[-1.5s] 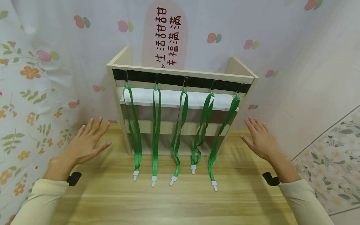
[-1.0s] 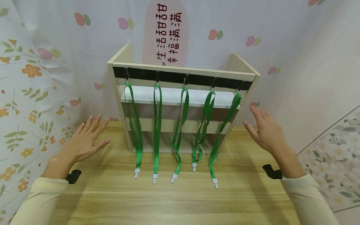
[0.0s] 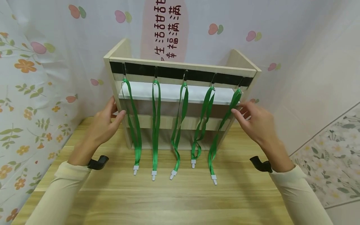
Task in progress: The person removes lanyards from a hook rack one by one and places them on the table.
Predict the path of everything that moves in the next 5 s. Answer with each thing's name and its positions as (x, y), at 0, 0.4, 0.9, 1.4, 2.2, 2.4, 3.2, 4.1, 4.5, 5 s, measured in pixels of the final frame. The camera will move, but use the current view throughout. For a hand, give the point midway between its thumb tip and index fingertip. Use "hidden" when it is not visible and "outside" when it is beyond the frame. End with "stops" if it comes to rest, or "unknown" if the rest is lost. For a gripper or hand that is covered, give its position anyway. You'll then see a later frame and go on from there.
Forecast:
green lanyard with white clip: (221, 128) (221, 128) (229, 130) (264, 111) (281, 120) (281, 129) (261, 136) (250, 144) (252, 148) (251, 151)
right hand: (239, 110) (238, 104) (254, 96) (300, 77) (303, 92) (300, 99) (272, 111) (263, 127) (264, 138) (258, 146)

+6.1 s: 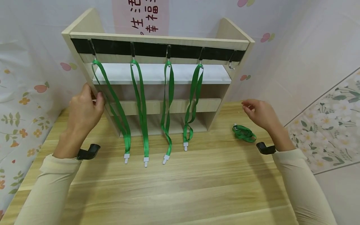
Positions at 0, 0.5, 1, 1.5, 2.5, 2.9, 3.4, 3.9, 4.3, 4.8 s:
green lanyard with white clip: (192, 105) (192, 105) (192, 105) (192, 105) (222, 91) (247, 85) (253, 102) (254, 117) (237, 119) (229, 128)
right hand: (245, 106) (233, 89) (208, 81) (198, 78) (252, 44) (278, 39) (282, 64) (280, 82) (258, 93) (249, 109)

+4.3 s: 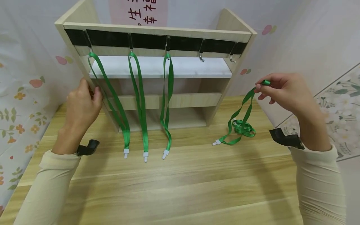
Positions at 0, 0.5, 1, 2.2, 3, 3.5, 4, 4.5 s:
green lanyard with white clip: (237, 114) (229, 123) (233, 136) (225, 133) (222, 136) (222, 136) (221, 140) (221, 140)
right hand: (260, 87) (250, 104) (260, 117) (240, 121) (229, 135) (227, 136) (230, 128) (220, 113)

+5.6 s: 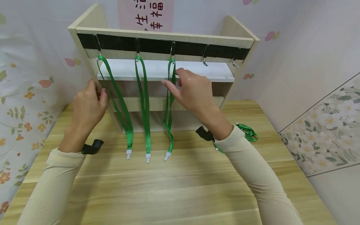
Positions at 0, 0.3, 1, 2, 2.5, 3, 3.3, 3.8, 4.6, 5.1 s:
green lanyard with white clip: (169, 107) (169, 107) (183, 99) (210, 104) (214, 119) (211, 125) (206, 132) (198, 133) (191, 141) (197, 146)
right hand: (173, 80) (171, 75) (196, 55) (224, 72) (226, 85) (215, 93) (209, 99) (200, 105) (199, 128) (210, 138)

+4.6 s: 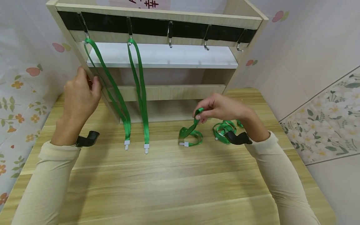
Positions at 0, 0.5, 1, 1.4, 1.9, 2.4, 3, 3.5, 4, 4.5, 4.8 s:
green lanyard with white clip: (191, 133) (197, 137) (201, 140) (199, 137) (192, 136) (190, 133) (187, 134) (188, 135) stops
right hand: (199, 119) (210, 129) (220, 132) (211, 126) (200, 125) (200, 121) (191, 135) (194, 136) (197, 125) (188, 105) (169, 87)

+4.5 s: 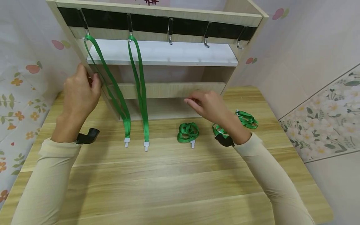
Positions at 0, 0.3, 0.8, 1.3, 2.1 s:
green lanyard with white clip: (141, 92) (141, 92) (141, 92) (140, 96) (145, 76)
right hand: (188, 103) (169, 84) (137, 69) (133, 53) (135, 23)

